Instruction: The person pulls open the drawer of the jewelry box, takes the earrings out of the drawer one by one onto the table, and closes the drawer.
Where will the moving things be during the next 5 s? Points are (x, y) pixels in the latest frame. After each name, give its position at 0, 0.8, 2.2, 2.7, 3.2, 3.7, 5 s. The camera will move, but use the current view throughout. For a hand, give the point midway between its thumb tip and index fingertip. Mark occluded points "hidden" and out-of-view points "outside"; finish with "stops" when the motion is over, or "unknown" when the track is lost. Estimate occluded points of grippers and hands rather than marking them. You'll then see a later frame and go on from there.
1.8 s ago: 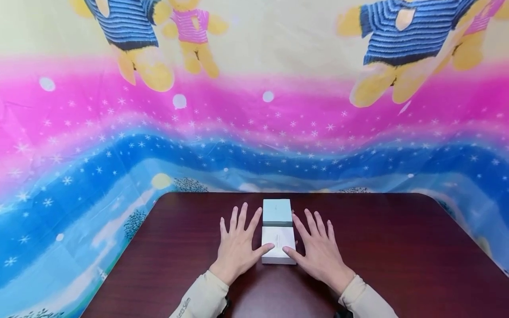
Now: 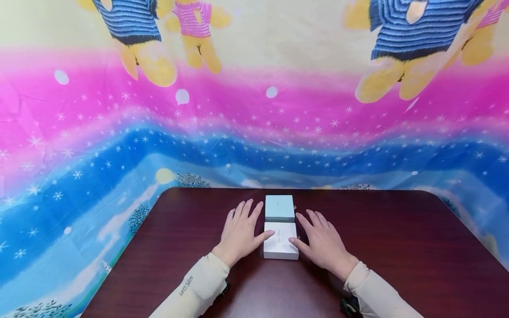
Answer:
left hand: (269, 217) (267, 215) (268, 207) (270, 205) (272, 205) (275, 203) (277, 204)
right hand: (297, 228) (301, 228) (305, 221) (305, 220) stops

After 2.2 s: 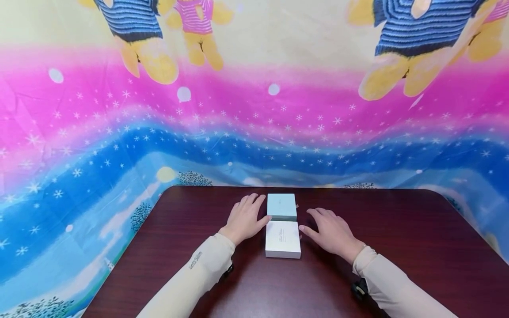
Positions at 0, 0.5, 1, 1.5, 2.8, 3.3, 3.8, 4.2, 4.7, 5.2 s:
left hand: (270, 206) (272, 204) (273, 204) (277, 202) stops
right hand: (307, 220) (307, 219) (306, 218) (305, 218) (304, 217) (304, 218) (303, 215) (302, 213) (302, 211) (300, 207)

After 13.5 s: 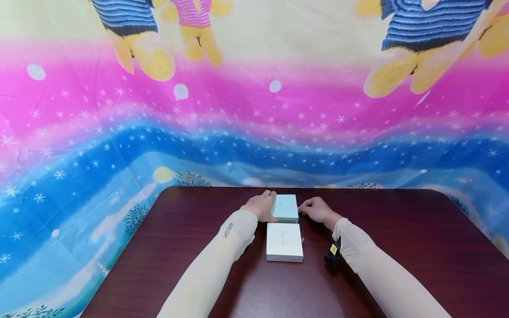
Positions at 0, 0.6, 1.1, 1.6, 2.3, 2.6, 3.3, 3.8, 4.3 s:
right hand: (302, 211) (303, 211) (305, 212) (307, 212) (311, 213) (312, 213) (318, 213) stops

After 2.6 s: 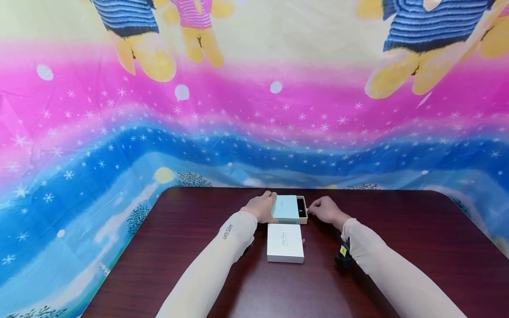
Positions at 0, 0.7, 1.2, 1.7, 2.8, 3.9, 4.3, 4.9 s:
right hand: (313, 213) (319, 214) (321, 214) (322, 214) (324, 214) (325, 214) (328, 214) (329, 215)

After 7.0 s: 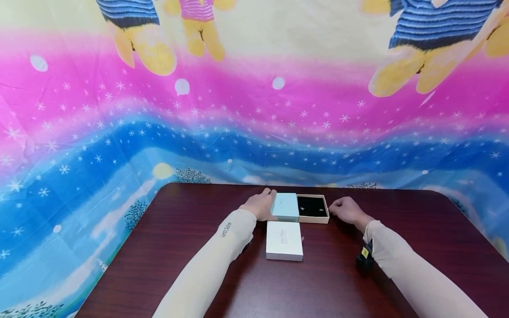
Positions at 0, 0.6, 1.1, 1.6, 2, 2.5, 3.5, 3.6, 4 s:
right hand: (334, 213) (333, 211) (333, 209) (336, 207) (337, 201) (335, 197) (320, 200) (318, 201) (316, 203)

